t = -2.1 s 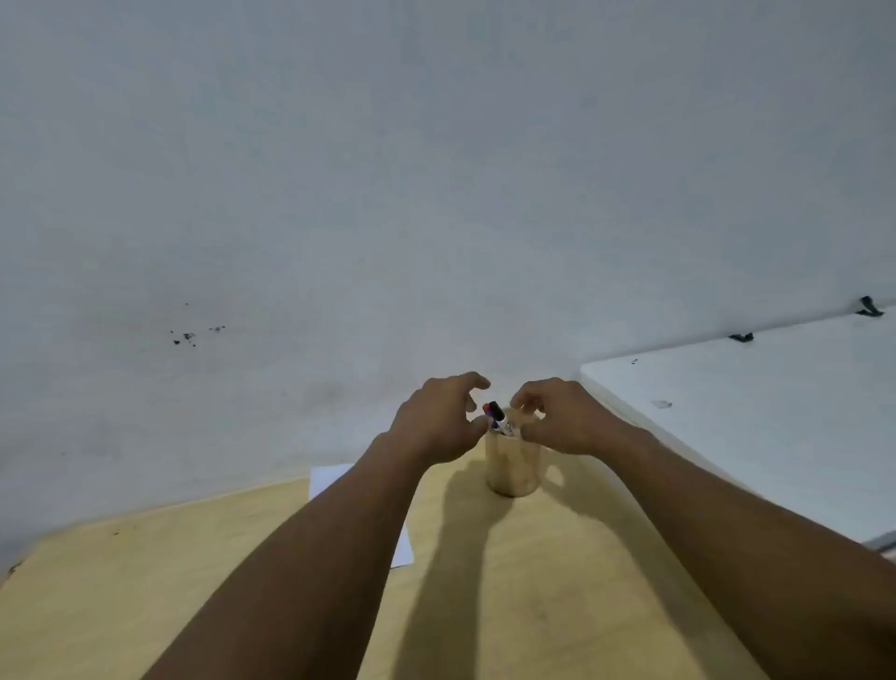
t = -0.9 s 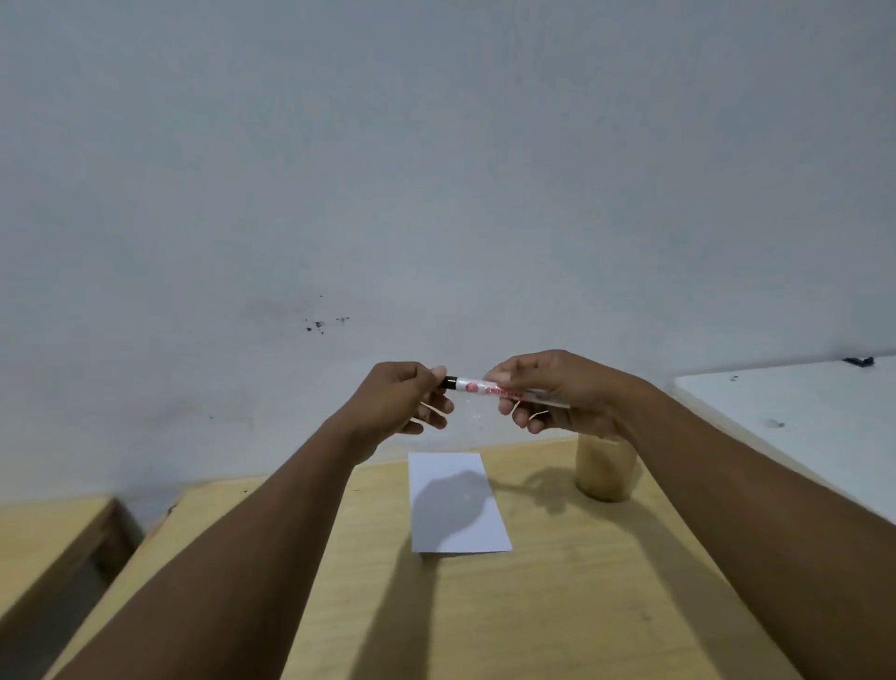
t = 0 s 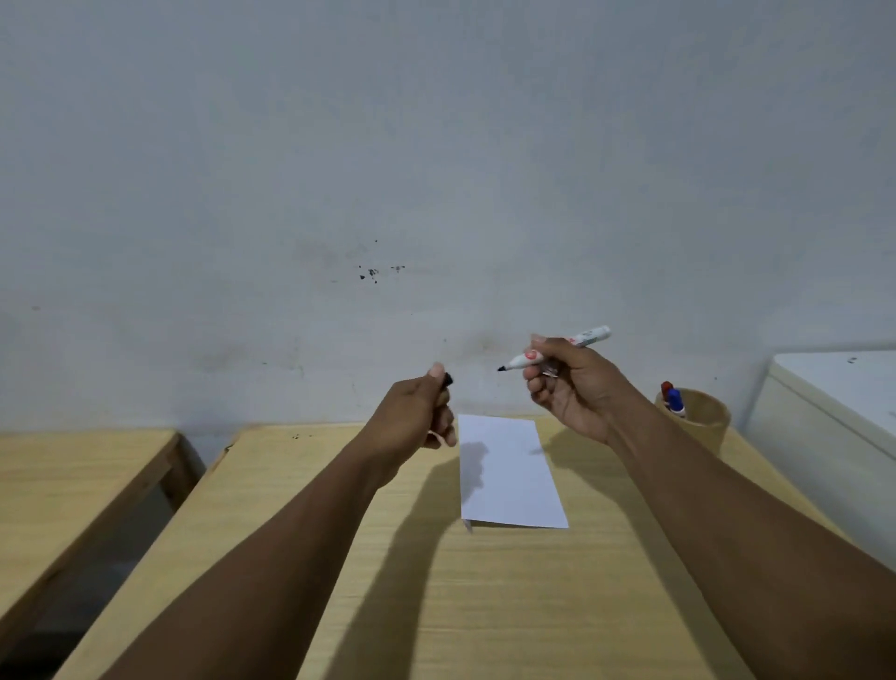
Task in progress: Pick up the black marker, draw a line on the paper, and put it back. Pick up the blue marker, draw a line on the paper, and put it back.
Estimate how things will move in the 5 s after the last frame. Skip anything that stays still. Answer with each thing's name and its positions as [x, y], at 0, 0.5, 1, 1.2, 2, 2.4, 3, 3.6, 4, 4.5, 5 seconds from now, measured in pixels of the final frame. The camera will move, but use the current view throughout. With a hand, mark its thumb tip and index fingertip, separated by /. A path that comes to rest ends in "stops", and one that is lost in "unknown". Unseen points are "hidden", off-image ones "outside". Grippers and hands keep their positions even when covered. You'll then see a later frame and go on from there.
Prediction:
black marker: [554, 349] [525, 374] [495, 398] [495, 398] [529, 371] [627, 356] [712, 353] [687, 353] [699, 383] [686, 407] [686, 407]
blue marker: [678, 407] [678, 407] [678, 407] [678, 407] [678, 407] [678, 407] [678, 407] [678, 407] [678, 407] [678, 407] [670, 369]
black marker cap: [445, 380] [465, 454] [457, 458] [456, 457] [450, 443] [534, 378] [631, 364] [639, 342] [700, 345] [685, 398] [685, 398]
blue marker cap: [675, 400] [675, 400] [675, 400] [675, 400] [675, 400] [675, 400] [675, 400] [675, 400] [675, 400] [675, 400] [653, 337]
left hand: [442, 363]/[443, 405] [471, 452]/[462, 470] [466, 454]/[456, 473] [465, 453]/[451, 474] [464, 435]/[449, 464] [532, 379]/[532, 382] [631, 366]/[629, 372] [641, 340]/[633, 347] [711, 352]/[699, 351] [668, 404]/[674, 386] [652, 325]/[643, 326]
right hand: [527, 339]/[533, 358] [490, 384]/[493, 389] [466, 412]/[471, 417] [461, 410]/[471, 417] [492, 376]/[499, 381] [597, 350]/[594, 370] [677, 337]/[671, 361] [708, 350]/[717, 336] [699, 397]/[700, 397] [702, 412]/[690, 408] [705, 377]/[688, 356]

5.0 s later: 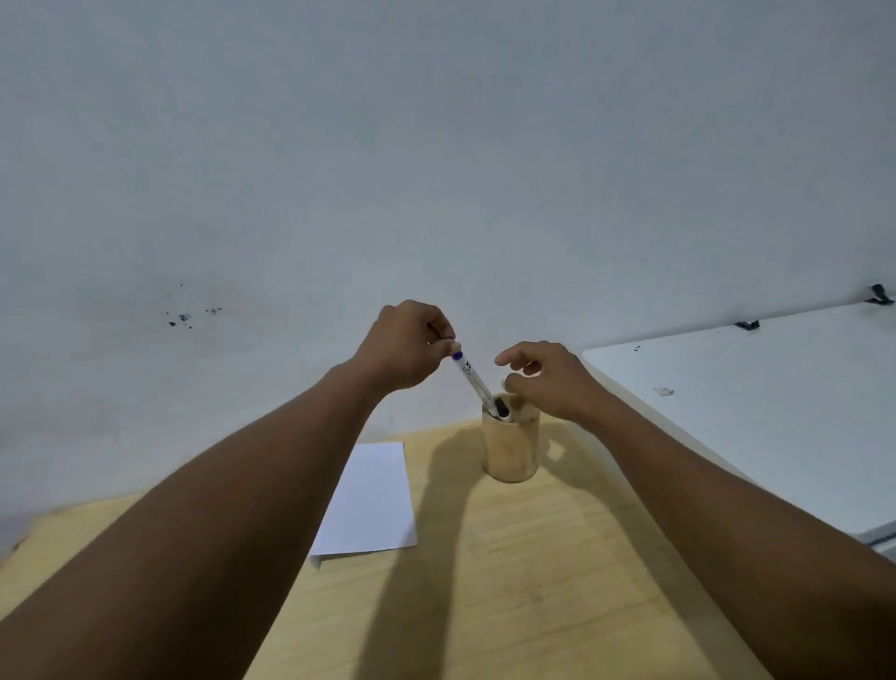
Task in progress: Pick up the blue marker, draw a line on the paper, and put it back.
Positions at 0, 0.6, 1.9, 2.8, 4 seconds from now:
blue marker: [475, 380] [346, 352] [364, 425] [386, 407] [479, 353]
blue marker cap: [456, 353] [294, 372] hidden [309, 484] [423, 355]
left hand: [454, 342]/[449, 344] [277, 359]/[299, 387] [312, 468]/[320, 492] [313, 464]/[312, 497] [417, 354]/[420, 364]
right hand: [507, 382]/[494, 365] [351, 340]/[344, 347] [334, 435]/[339, 443] [353, 413]/[355, 421] [450, 341]/[452, 357]

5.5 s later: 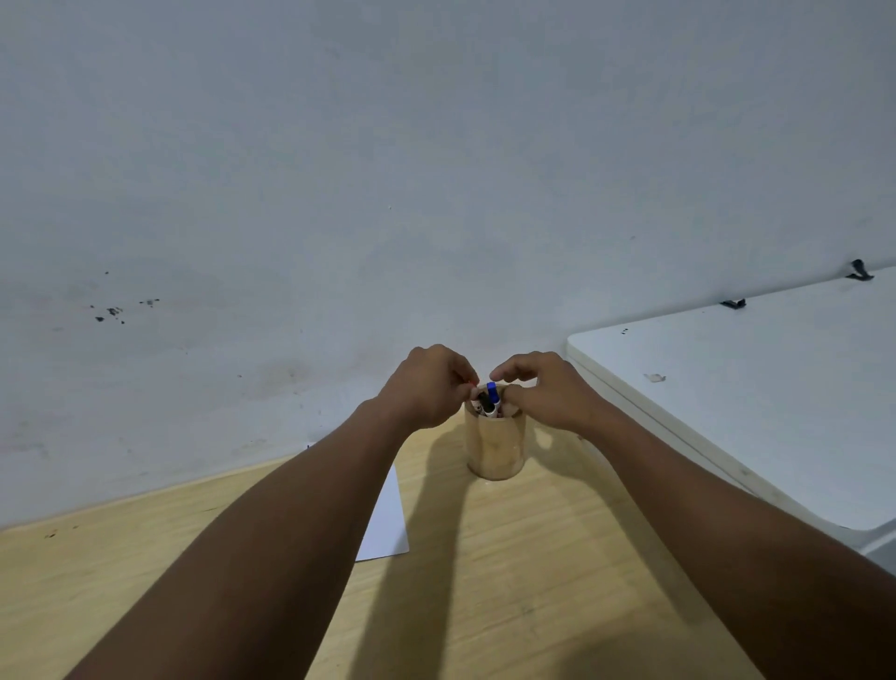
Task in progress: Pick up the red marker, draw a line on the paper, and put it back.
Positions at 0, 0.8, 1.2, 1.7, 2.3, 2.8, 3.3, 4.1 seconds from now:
red marker: [475, 394] [271, 349] [308, 393] [364, 397] [360, 414] [349, 422] [360, 407] [437, 352]
red marker cap: [472, 386] [212, 363] [242, 417] [300, 460] [298, 488] [299, 489] [296, 485] [356, 383]
left hand: [470, 389]/[475, 387] [193, 351]/[224, 380] [230, 413]/[222, 441] [288, 448]/[296, 471] [289, 477]/[281, 505] [286, 475]/[285, 502] [285, 472]/[285, 502] [342, 376]/[356, 395]
right hand: [503, 391]/[490, 383] [281, 320]/[260, 345] [285, 386]/[277, 403] [344, 377]/[334, 398] [319, 425]/[328, 432] [310, 439]/[322, 445] [317, 409]/[325, 426] [401, 322]/[397, 360]

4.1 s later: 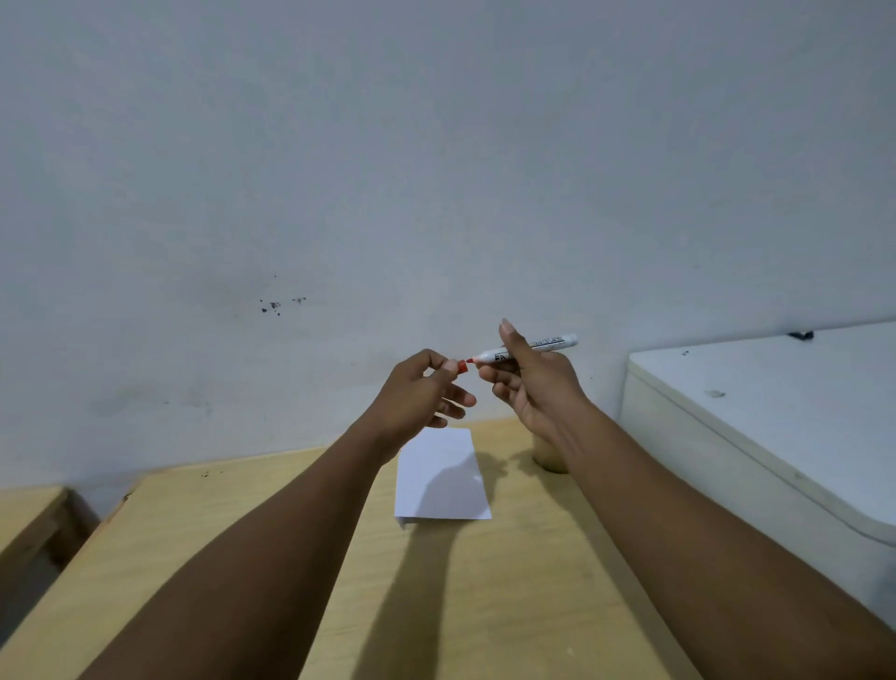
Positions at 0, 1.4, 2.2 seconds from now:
red marker: [524, 349] [547, 351] [559, 395]
red marker cap: [461, 367] hidden [557, 388]
left hand: [451, 360]/[460, 377] [536, 320]/[525, 335] [557, 369]/[543, 360]
right hand: [498, 322]/[492, 353] [556, 371]/[559, 371] [558, 401]/[565, 410]

